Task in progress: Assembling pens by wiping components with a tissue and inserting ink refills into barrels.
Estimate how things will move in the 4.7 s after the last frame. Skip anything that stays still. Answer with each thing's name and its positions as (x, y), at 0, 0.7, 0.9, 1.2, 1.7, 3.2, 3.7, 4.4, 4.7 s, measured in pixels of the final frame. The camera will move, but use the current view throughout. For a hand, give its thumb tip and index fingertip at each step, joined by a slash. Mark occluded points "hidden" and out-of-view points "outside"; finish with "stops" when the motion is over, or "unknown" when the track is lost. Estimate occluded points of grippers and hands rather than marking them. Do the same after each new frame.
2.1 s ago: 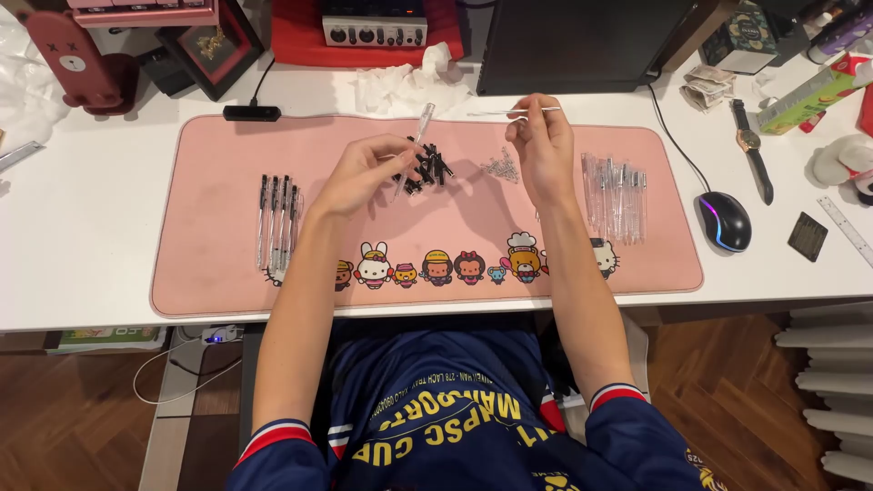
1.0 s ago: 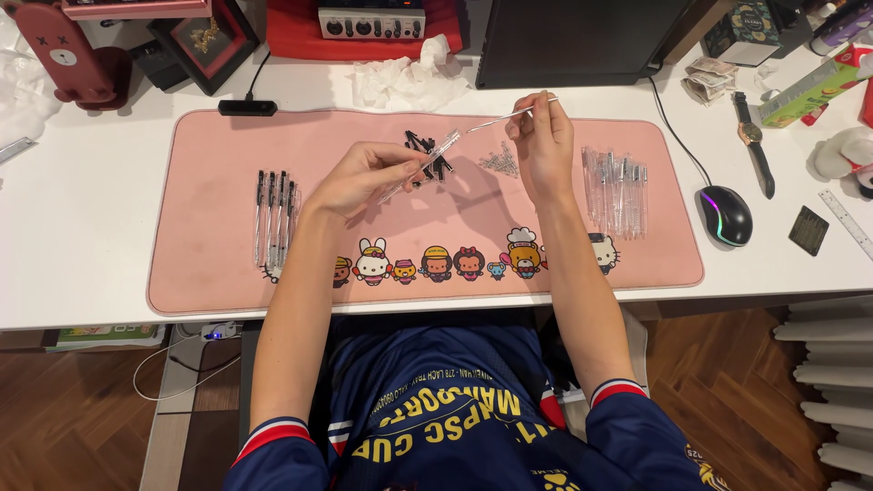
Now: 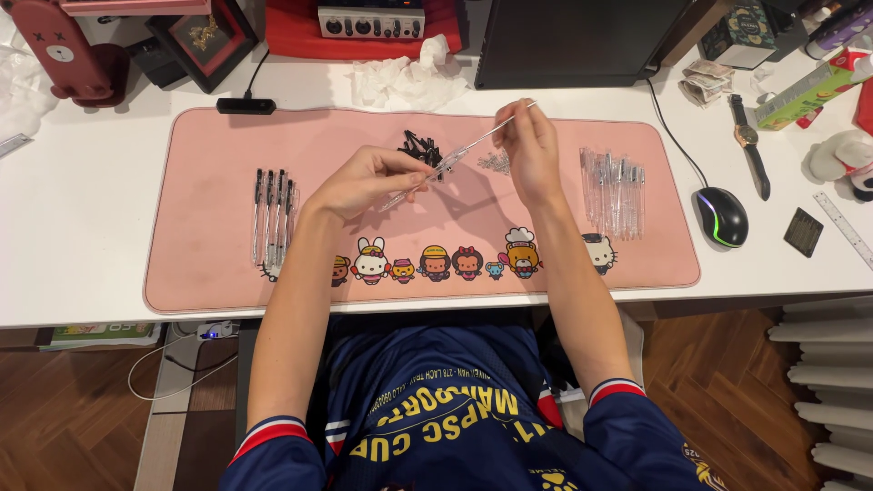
clear pen barrel: (424, 180) (424, 174) (423, 174) (423, 167) (416, 154) (419, 159) (431, 178) (433, 167) (424, 173)
thin white ink refill: (494, 130) (446, 156) (443, 158) (440, 152) (431, 135) (421, 155) (429, 181) hidden hidden
left hand: (423, 184)/(433, 170) (424, 177)/(434, 163) (423, 178)/(433, 165) (419, 170)/(434, 160) (411, 158)/(424, 148) (418, 164)/(425, 148) (433, 184)/(440, 166) (435, 184)/(438, 163) (414, 187)/(420, 174)
right hand: (524, 104)/(503, 119) (469, 134)/(442, 129) (469, 134)/(438, 131) (478, 126)/(464, 94) (488, 122)/(464, 91) (474, 136)/(450, 105) (447, 155)/(437, 135) (449, 149)/(452, 147) (443, 176)/(446, 167)

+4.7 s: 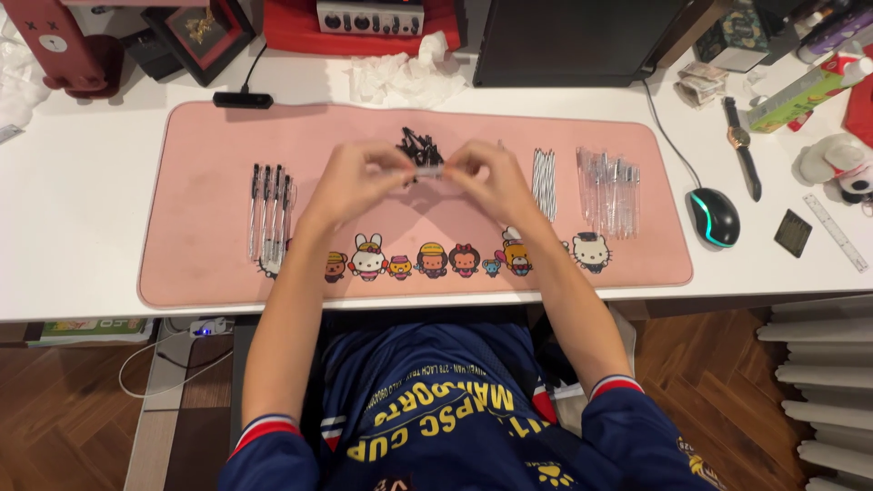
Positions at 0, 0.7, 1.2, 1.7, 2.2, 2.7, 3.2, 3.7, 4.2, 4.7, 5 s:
clear pen barrel: (423, 172) (424, 216) stops
white tissue: (367, 80) (367, 80) (367, 80) (359, 19) (454, 98) (489, 110) (486, 106) (482, 111) (484, 112) (484, 111) (476, 115)
black pen cap: hidden hidden hidden hidden hidden hidden hidden (392, 161) (390, 159) (379, 149) (406, 130)
left hand: (413, 185)/(419, 172) (412, 214)/(409, 204) (356, 96)/(372, 59) (339, 40)/(344, 44) (439, 123)/(439, 120) (380, 134)/(387, 128) (380, 172)/(390, 155) (380, 167)/(386, 155) (379, 158)/(383, 154) (371, 126)/(372, 114) (401, 121)/(395, 109)
right hand: (443, 175)/(445, 166) (446, 219)/(452, 205) (448, 206)/(462, 171) (481, 168)/(485, 147) (475, 112)/(475, 84) (501, 123)/(488, 112) (481, 122)/(492, 98) (476, 125)/(487, 99) (477, 124)/(489, 99) (482, 125)/(487, 102) (481, 123)/(481, 104)

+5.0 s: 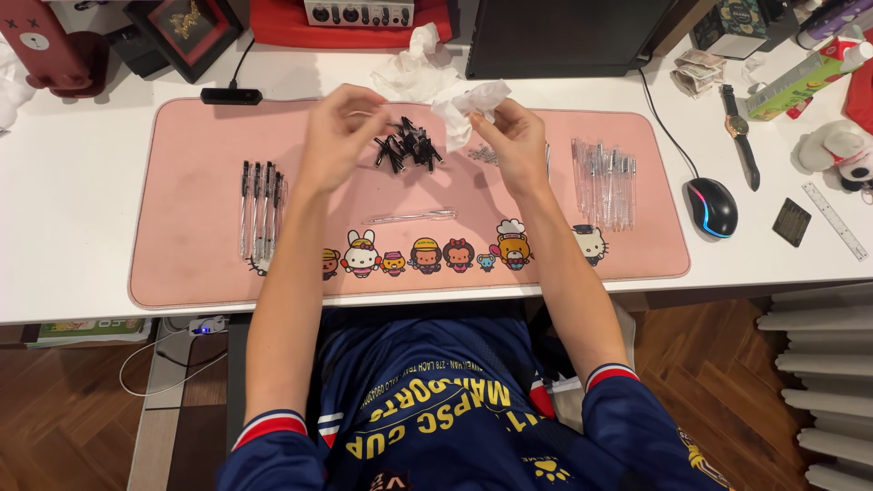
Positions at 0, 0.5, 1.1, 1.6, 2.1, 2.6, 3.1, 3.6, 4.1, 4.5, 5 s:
white tissue: (467, 109) (456, 125) (438, 136) (447, 133) (444, 134) (446, 134) (449, 128) (445, 125) (445, 131) (430, 163) (432, 155)
black pen cap: (396, 125) (430, 137) (421, 129) (429, 136) hidden hidden hidden (434, 108) (454, 116) (427, 146) (427, 132)
left hand: (390, 116)/(384, 104) (416, 122)/(408, 117) (404, 114)/(397, 110) (428, 132)/(423, 128) (428, 136)/(429, 144) (430, 146)/(428, 141) (427, 140)/(425, 131) (422, 120)/(417, 118) (439, 143)/(441, 136) (429, 139)/(430, 130) (428, 139)/(431, 124)
right hand: (472, 117)/(472, 97) (460, 124)/(457, 113) (440, 144)/(432, 129) (448, 132)/(446, 133) (448, 130)/(450, 134) (450, 130)/(454, 139) (456, 123)/(456, 128) (446, 125)/(442, 119) (447, 129)/(447, 131) (426, 160)/(430, 161) (429, 154)/(430, 153)

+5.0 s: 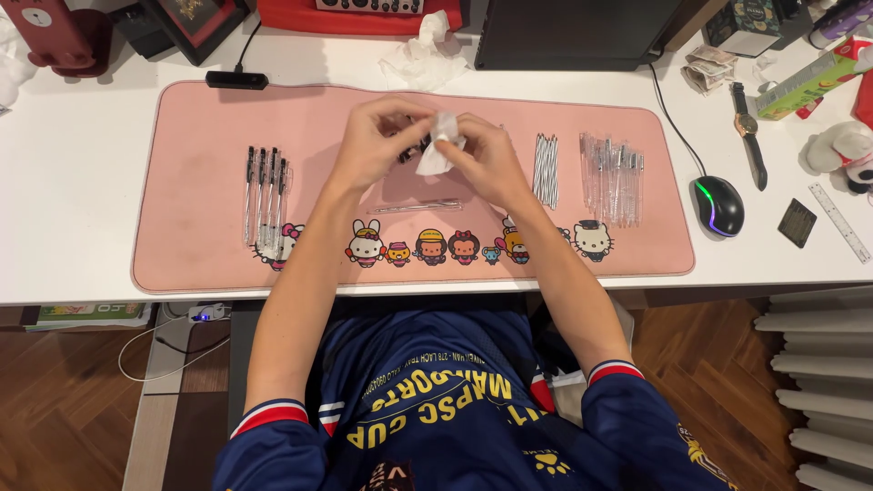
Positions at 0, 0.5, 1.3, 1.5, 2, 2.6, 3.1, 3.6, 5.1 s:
white tissue: (439, 146) (461, 116) (463, 115) (462, 115) (461, 117) (458, 117) (464, 112) (464, 110) (477, 106)
black pen cap: (435, 122) (435, 107) hidden hidden hidden hidden hidden hidden (409, 76)
left hand: (436, 130)/(440, 115) (416, 106)/(415, 97) (438, 137)/(439, 125) (438, 137)/(440, 127) (446, 149)/(447, 136) (439, 140)/(439, 129) (440, 138)/(441, 128) (441, 136)/(439, 127) (400, 96)/(398, 93)
right hand: (437, 145)/(437, 144) (460, 117)/(456, 117) (458, 120)/(460, 120) (461, 118)/(462, 122) (458, 122)/(458, 123) (454, 123)/(453, 124) (464, 114)/(460, 118) (465, 112)/(460, 119) (482, 105)/(497, 87)

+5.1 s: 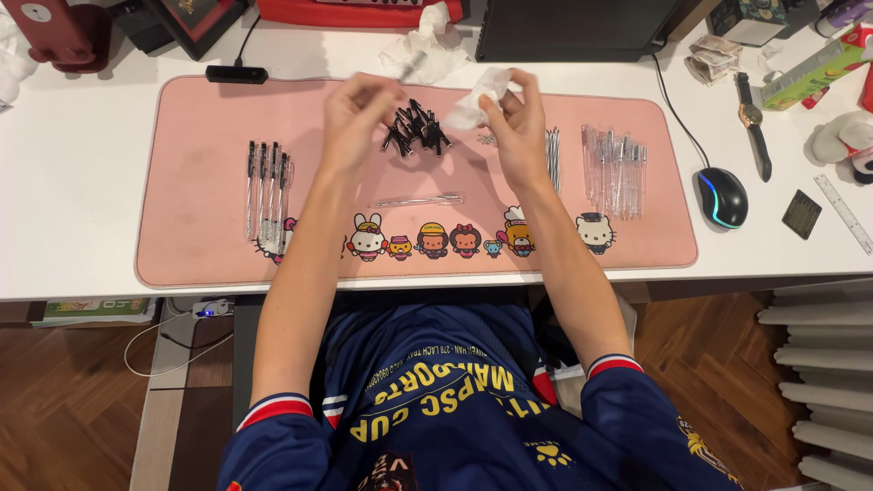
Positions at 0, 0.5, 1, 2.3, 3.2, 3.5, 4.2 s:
white tissue: (477, 100) (430, 64) hidden hidden (359, 51) stops
black pen cap: (409, 70) (386, 56) (401, 65) (389, 58) (428, 79) (461, 90) (530, 83)
left hand: (401, 90)/(399, 87) (374, 76)/(372, 76) (387, 83)/(385, 83) (377, 77)/(373, 77) (414, 98)/(409, 95) (432, 106)/(440, 105) (427, 206)/(413, 196)
right hand: (483, 98)/(498, 80) (439, 76)/(431, 57) (397, 55)/(396, 12) (386, 66)/(380, 63) (417, 99)/(425, 110) (439, 105)/(435, 98) (510, 95)/(515, 92)

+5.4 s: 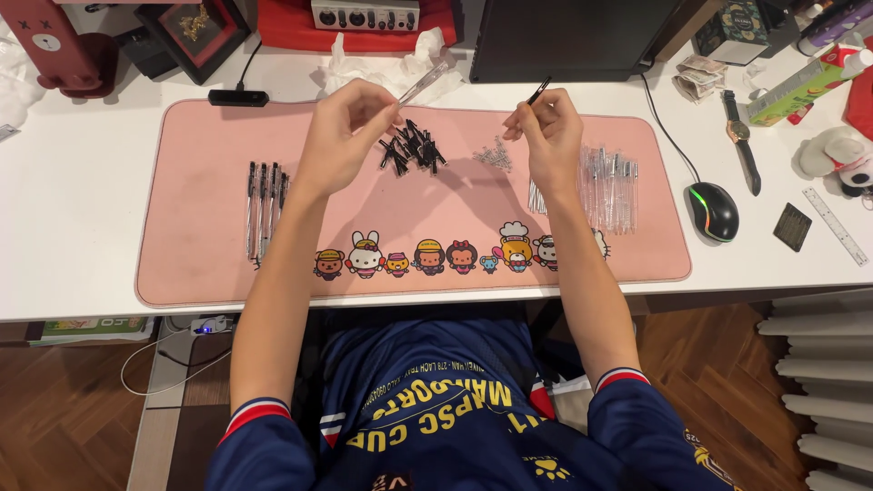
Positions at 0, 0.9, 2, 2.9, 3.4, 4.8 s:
clear pen barrel: (408, 95) (415, 138) (420, 145) (419, 148) (417, 151) (419, 157)
black pen cap: (539, 91) (498, 116) (470, 132) (463, 137) (459, 140) (454, 148)
left hand: (394, 111)/(395, 109) (402, 143)/(404, 141) (409, 150)/(411, 146) (410, 154)/(414, 148) (410, 156)/(412, 150) (413, 160)/(414, 155)
right hand: (523, 104)/(529, 113) (518, 105)/(508, 106) (487, 128)/(484, 121) (482, 133)/(474, 123) (477, 137)/(476, 129) (471, 144)/(470, 138)

